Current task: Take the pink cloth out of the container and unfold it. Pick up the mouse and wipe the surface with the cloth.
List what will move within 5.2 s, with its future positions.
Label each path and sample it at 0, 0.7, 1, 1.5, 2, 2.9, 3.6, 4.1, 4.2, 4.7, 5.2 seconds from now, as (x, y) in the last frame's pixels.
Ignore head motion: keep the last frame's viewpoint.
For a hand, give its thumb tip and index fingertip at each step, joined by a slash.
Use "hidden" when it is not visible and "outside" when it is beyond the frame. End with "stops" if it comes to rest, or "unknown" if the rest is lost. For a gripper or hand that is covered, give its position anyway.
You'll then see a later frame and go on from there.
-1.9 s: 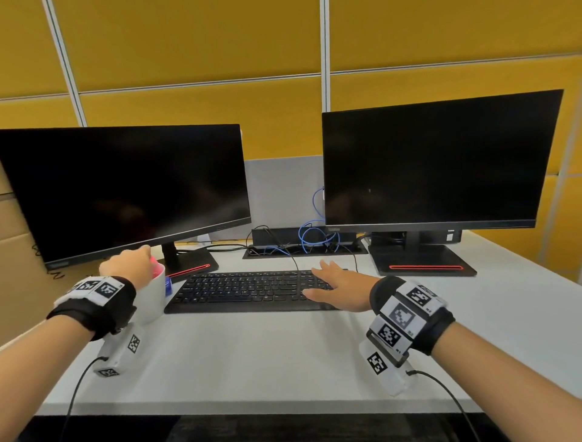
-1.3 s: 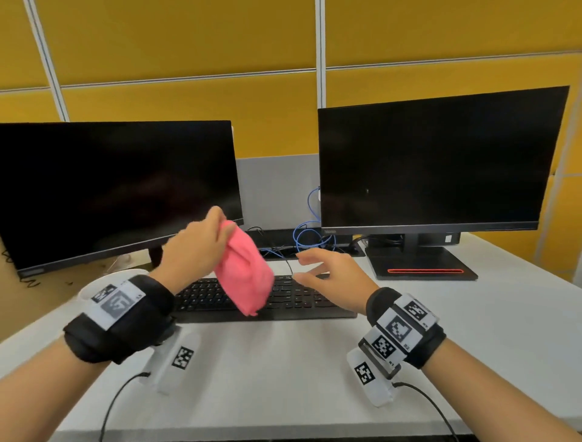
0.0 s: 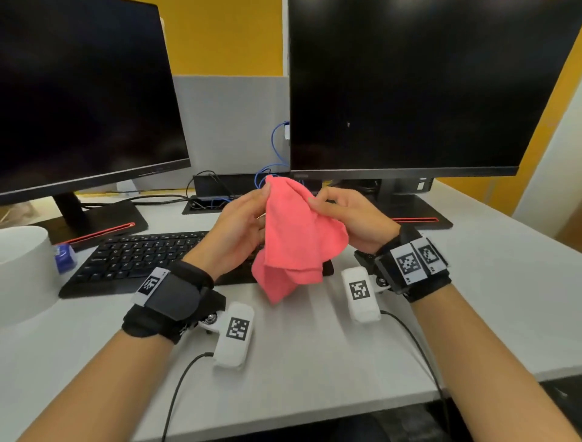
pink cloth: (296, 237) (288, 244) (284, 250) (278, 237) (304, 263) (570, 262) (485, 295) (472, 300) (469, 300) (463, 297) (446, 259)
black mouse with white specks: hidden hidden hidden hidden hidden (391, 268) (393, 268) (391, 270) (392, 270) (394, 271) (373, 266)
left hand: (272, 184)/(288, 191) (261, 180)/(286, 192) (278, 208)/(280, 216) (244, 180)/(245, 188) (251, 181)/(253, 194) (329, 235)/(330, 232) (395, 295)/(381, 221) (395, 294)/(378, 231) (400, 297)/(380, 231) (404, 299)/(383, 226) (372, 300)/(371, 211)
right hand: (310, 203)/(315, 211) (322, 190)/(306, 194) (321, 183)/(312, 195) (322, 181)/(303, 195) (345, 165)/(309, 187) outside (484, 228)/(462, 277) (486, 243)/(456, 275) (484, 243)/(451, 274) (476, 246)/(447, 271) (454, 213)/(442, 236)

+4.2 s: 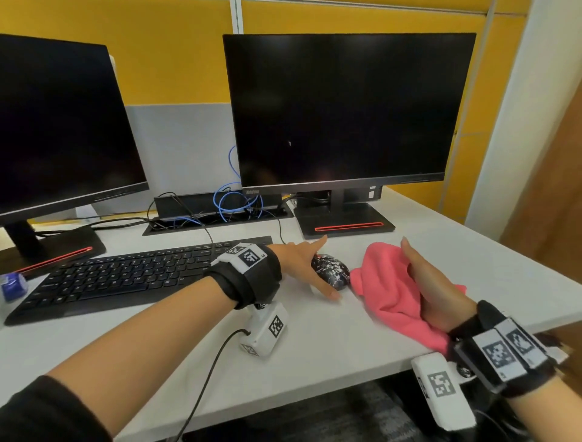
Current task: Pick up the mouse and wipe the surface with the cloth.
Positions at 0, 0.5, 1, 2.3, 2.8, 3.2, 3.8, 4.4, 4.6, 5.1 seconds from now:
pink cloth: (393, 292) (391, 290) (374, 257) (304, 254) (307, 258) (311, 258) (309, 260) (305, 258) (302, 254) (302, 260)
black mouse with white specks: (330, 272) (332, 272) (308, 268) (257, 265) (259, 269) (260, 270) (261, 274) (254, 267) (255, 269) (257, 275)
left hand: (337, 295)/(324, 237) (341, 297)/(326, 232) (310, 299)/(309, 219) (262, 302)/(252, 218) (264, 305)/(256, 218) (262, 308)/(259, 221) (260, 312)/(262, 224) (255, 305)/(255, 219) (254, 306)/(256, 220) (252, 312)/(261, 227)
right hand: (401, 240)/(378, 269) (397, 244)/(377, 268) (377, 216)/(368, 237) (271, 235)/(270, 238) (274, 244)/(278, 248) (280, 245)/(283, 249) (279, 253)/(278, 255) (273, 246)/(278, 245) (277, 240)/(277, 243) (276, 254)/(279, 254)

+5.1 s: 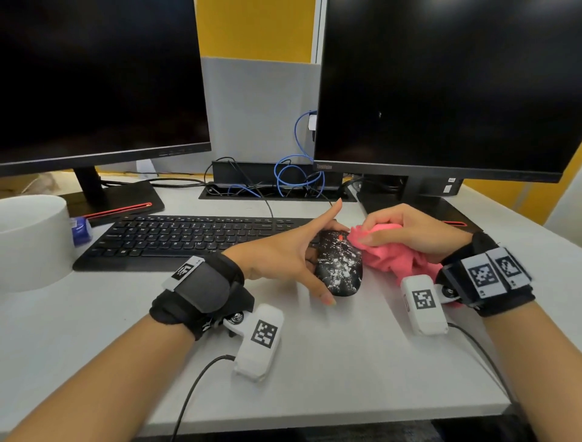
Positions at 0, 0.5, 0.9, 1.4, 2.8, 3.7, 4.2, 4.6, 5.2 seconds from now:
left hand: (327, 304)/(342, 208) (327, 305)/(345, 207) (327, 305)/(345, 208) (327, 306)/(343, 204) (326, 292)/(334, 202) (324, 306)/(349, 208) stops
right hand: (360, 242)/(359, 242) (357, 233)/(356, 228) (361, 242)/(363, 245) (356, 232)/(352, 234) (357, 239)/(353, 233) (363, 225)/(360, 222) (359, 229)/(356, 226) (361, 241)/(358, 241) (361, 234)/(360, 233)

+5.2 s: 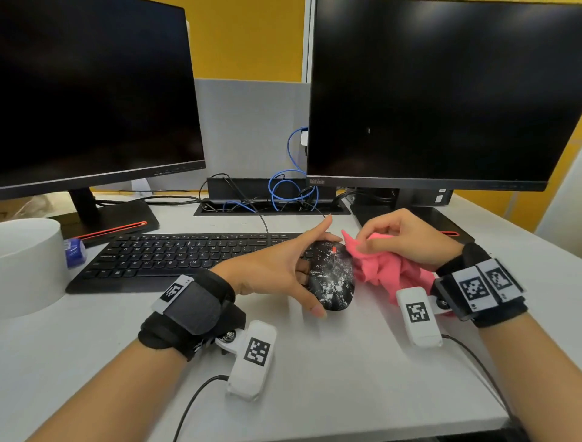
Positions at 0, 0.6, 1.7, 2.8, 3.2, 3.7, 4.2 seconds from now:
pink cloth: (385, 269) (381, 266) (383, 270) (382, 271) (380, 268) (383, 271) (379, 281)
right hand: (355, 249)/(354, 247) (351, 247)/(350, 243) (356, 250)/(350, 250) (355, 259)/(352, 253) (355, 249)/(350, 244) (355, 255)/(351, 249) (344, 278)/(343, 272)

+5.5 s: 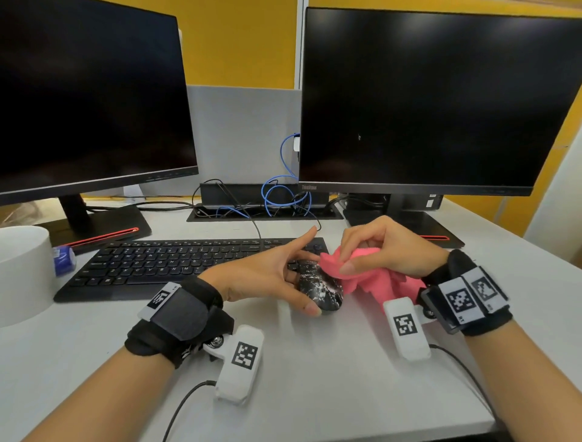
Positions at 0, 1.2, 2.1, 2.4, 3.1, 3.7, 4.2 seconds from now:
left hand: (310, 312)/(318, 231) (307, 322)/(330, 227) (304, 318)/(324, 223) (306, 316)/(323, 222) (305, 322)/(326, 228) stops
right hand: (342, 272)/(337, 264) (346, 260)/(344, 256) (345, 277)/(341, 271) (342, 261)/(341, 253) (341, 269)/(336, 266) (342, 256)/(341, 256) (338, 260)/(336, 257)

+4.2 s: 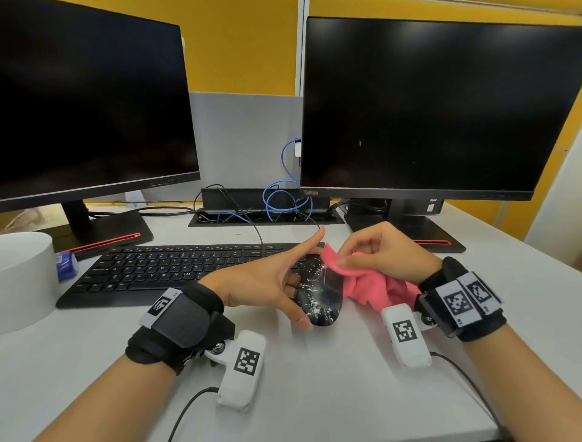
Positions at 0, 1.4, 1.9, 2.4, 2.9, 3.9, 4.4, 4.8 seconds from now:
pink cloth: (369, 284) (372, 283) (368, 294) (368, 294) (357, 299) (353, 298) (350, 307) (350, 311)
black mouse with white specks: (319, 291) (318, 286) (318, 271) (321, 257) (339, 237) (333, 256) (330, 271) (333, 274)
left hand: (307, 330)/(327, 234) (306, 324)/(325, 230) (309, 313)/(318, 214) (316, 296)/(297, 212) (323, 314)/(327, 289) (293, 237)/(307, 230) (310, 249)/(311, 256) (305, 246)/(311, 253)
right hand: (340, 265)/(338, 262) (337, 264)/(338, 262) (348, 250)/(341, 265) (327, 252)/(327, 264) (349, 227)/(334, 234) (338, 241)/(334, 251) (331, 256)/(323, 264) (335, 259)/(324, 265)

